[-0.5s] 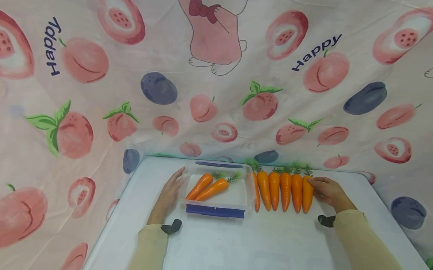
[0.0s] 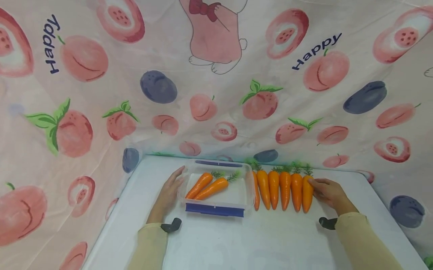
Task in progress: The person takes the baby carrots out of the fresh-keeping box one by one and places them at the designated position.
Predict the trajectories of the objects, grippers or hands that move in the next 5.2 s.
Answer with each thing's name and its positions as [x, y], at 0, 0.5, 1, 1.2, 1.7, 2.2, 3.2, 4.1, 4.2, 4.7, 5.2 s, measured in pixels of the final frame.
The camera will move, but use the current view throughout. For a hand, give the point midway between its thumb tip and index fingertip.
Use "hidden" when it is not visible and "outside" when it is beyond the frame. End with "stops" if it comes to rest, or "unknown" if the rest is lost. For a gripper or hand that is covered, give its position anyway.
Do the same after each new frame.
right hand: [313, 180] [318, 179] [305, 170] [295, 165] [271, 157] [246, 158] [226, 171] [218, 178] [217, 178] [214, 177] [212, 178]

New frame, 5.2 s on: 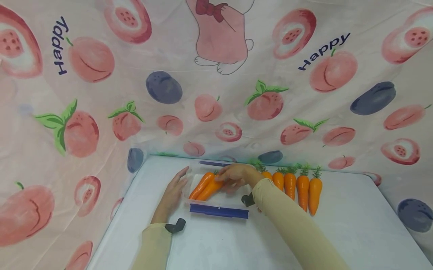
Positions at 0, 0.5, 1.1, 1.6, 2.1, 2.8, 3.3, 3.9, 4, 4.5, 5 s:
orange toy carrot: [211, 187] [210, 187] [212, 184] [212, 177] [226, 169] [258, 172] [279, 174] [303, 179] [307, 180] [326, 183] [329, 190]
right hand: [216, 178] [215, 178] [217, 173] [221, 161] [236, 150] [265, 154] [284, 156] [307, 162] [312, 162] [328, 166] [333, 175]

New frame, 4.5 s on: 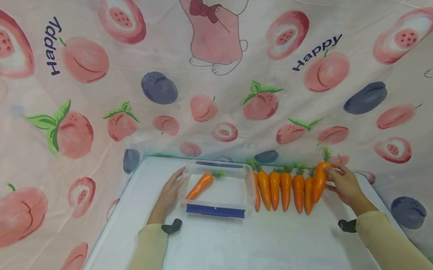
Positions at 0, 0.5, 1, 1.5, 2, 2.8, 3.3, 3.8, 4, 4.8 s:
orange toy carrot: [321, 181] [324, 189] [321, 194] stops
right hand: [323, 165] [327, 174] [328, 180] [327, 182] [324, 183] [328, 180] [317, 172] [294, 165] [285, 163] [238, 161]

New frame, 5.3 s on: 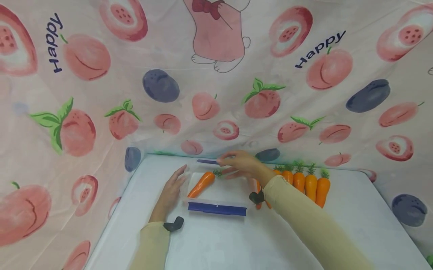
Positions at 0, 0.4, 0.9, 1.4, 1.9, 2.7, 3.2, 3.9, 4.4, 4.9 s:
orange toy carrot: [202, 184] [202, 184] [202, 184] [201, 186] [201, 185] [196, 181] [196, 180] [203, 172] [215, 170] [232, 169]
right hand: [219, 160] [214, 167] [210, 171] [204, 174] [205, 174] [197, 170] [196, 168] [205, 157] [218, 154] [235, 152]

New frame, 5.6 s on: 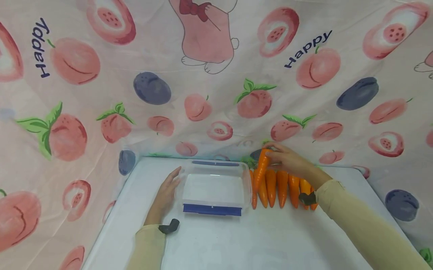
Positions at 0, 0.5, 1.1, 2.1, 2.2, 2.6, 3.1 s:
orange toy carrot: [261, 169] [289, 170] [311, 173] [329, 188] [328, 190] [326, 193] [326, 194]
right hand: [265, 151] [288, 151] [312, 155] [331, 172] [330, 173] [329, 177] [330, 178]

